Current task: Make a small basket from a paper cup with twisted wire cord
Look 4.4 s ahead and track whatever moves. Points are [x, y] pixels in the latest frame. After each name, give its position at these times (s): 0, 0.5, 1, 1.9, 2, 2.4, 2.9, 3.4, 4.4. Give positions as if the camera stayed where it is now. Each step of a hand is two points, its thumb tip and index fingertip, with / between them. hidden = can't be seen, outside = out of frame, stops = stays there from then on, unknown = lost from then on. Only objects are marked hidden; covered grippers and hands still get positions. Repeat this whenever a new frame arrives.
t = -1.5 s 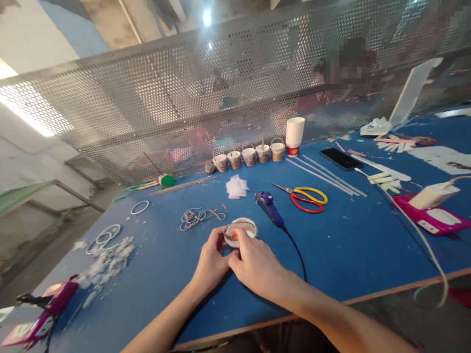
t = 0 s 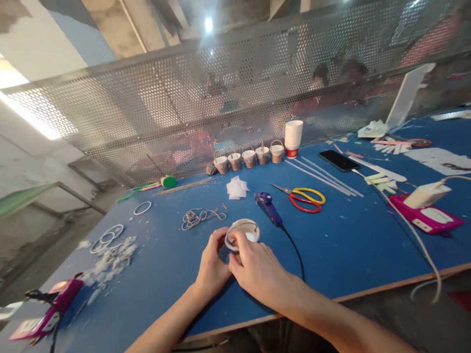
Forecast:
paper cup basket with cord handle: [242, 235] [242, 235] [240, 231] [236, 234] [236, 234] [235, 235] [235, 237] [234, 237] [233, 231]
left hand: [236, 252]/[230, 233] [238, 251]/[234, 236] [229, 247]/[234, 231] [229, 246]/[232, 253] [230, 247]/[232, 253] [230, 247]/[231, 252] [230, 247]/[230, 252] [226, 249]/[229, 241] [237, 246]/[234, 217]
right hand: [236, 256]/[228, 240] [234, 254]/[228, 237] [238, 247]/[234, 241] [237, 251]/[232, 244] [236, 252]/[231, 244] [237, 252]/[232, 246] [241, 250]/[235, 240] [241, 250]/[234, 244] [252, 216]/[243, 205]

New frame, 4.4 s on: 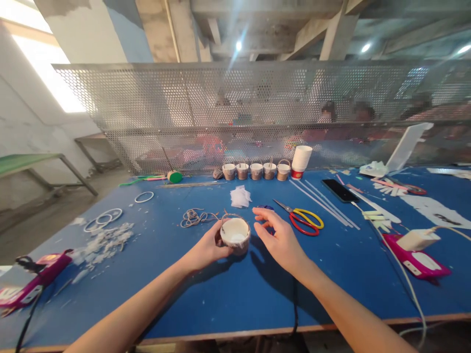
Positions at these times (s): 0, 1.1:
right hand: [258, 225]/[251, 213] [236, 214]/[233, 214]

